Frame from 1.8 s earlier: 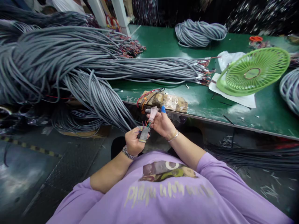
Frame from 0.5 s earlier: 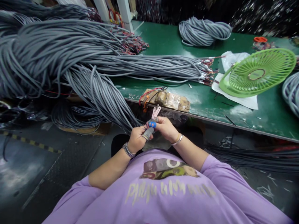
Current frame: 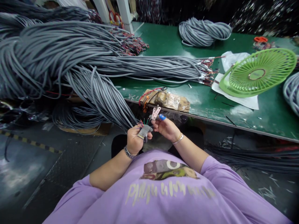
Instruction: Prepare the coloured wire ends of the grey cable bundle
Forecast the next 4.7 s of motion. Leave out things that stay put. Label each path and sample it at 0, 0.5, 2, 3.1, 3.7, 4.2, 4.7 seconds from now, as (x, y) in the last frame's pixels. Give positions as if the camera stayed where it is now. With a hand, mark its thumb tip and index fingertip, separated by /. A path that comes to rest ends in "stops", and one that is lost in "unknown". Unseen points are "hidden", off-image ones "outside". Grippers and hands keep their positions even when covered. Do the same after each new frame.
left hand: (148, 127)/(151, 131) (153, 125)/(154, 131) (150, 129)/(152, 131) (153, 138)/(154, 136) (133, 94)/(134, 89) (143, 75)/(146, 62) (138, 73)/(142, 68)
right hand: (158, 114)/(153, 119) (158, 104)/(154, 112) (162, 103)/(152, 110) (176, 119)/(174, 122) (197, 96)/(196, 95) (200, 94)/(197, 94) (200, 93)/(196, 94)

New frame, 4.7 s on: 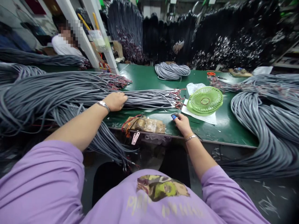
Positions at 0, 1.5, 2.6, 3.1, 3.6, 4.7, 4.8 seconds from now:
bunch of grey cables with white sleeves and coloured wire ends: hidden (133, 110) (151, 150) (121, 147) (118, 152) (97, 164) (110, 157)
left hand: (122, 105)/(125, 101) (126, 115)/(127, 114) (139, 153)/(137, 151) (122, 157)/(122, 163) (122, 151)/(125, 157) (101, 159)/(115, 154) (116, 154)/(126, 147)
right hand: (172, 117)/(171, 117) (171, 118)/(171, 118) (172, 117)/(172, 117) (173, 117)/(173, 117) (159, 136)/(159, 134) (128, 175)/(131, 177) (122, 164)/(126, 168)

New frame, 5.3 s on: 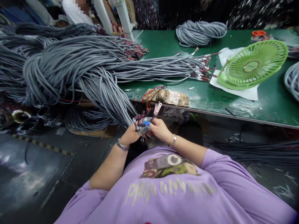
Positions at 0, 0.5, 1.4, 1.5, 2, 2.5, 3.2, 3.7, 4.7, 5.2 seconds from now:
left hand: (151, 129)/(149, 131) (142, 120)/(145, 121) (150, 125)/(146, 128) (150, 125)/(146, 127) (152, 127)/(148, 130) (147, 123)/(146, 126) (148, 123)/(148, 126) (148, 121)/(148, 124) (148, 122)/(148, 126) (151, 121)/(150, 126)
right hand: (142, 122)/(142, 126) (151, 123)/(153, 125) (148, 121)/(150, 124) (149, 120)/(151, 124) (149, 122)/(153, 122) (148, 121)/(150, 120) (148, 119)/(152, 122) (150, 120)/(153, 122) (150, 121)/(154, 123) (163, 106)/(156, 113)

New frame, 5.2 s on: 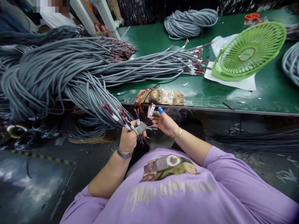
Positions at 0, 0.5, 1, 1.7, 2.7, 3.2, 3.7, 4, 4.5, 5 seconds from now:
right hand: (157, 107)/(151, 115) (153, 103)/(149, 110) (157, 101)/(150, 111) (154, 102)/(148, 111) (152, 105)/(148, 110) (153, 102)/(147, 111) stops

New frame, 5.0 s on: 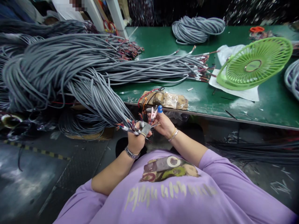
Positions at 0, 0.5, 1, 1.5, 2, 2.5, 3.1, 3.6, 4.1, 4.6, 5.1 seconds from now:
left hand: (150, 125)/(148, 128) (150, 126)/(148, 129) (145, 126)/(144, 130) (147, 128)/(145, 131) (147, 126)/(147, 130) (149, 125)/(148, 130) (145, 128)/(145, 132) (149, 131)/(148, 136) (148, 127)/(148, 135) (146, 128)/(145, 133) (146, 128)/(144, 132)
right hand: (157, 104)/(150, 113) (159, 103)/(151, 111) (156, 119)/(148, 118) (149, 125)/(151, 126) (160, 111)/(154, 119) (158, 104)/(152, 112) (156, 116)/(152, 124) (151, 124)/(154, 125) (155, 127)/(153, 126) (149, 124)/(152, 126) (146, 125)/(148, 125)

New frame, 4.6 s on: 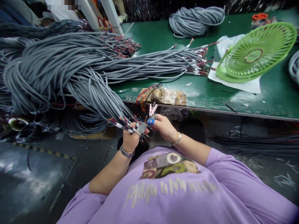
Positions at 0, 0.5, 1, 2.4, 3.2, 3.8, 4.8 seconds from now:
bunch of grey cables with white sleeves and coloured wire ends: (134, 129) (134, 129) (133, 129) (137, 130) (140, 126) (135, 130) (134, 130)
right hand: (148, 121)/(151, 123) (145, 122)/(147, 122) (149, 122)/(151, 124) (157, 101)/(150, 109) stops

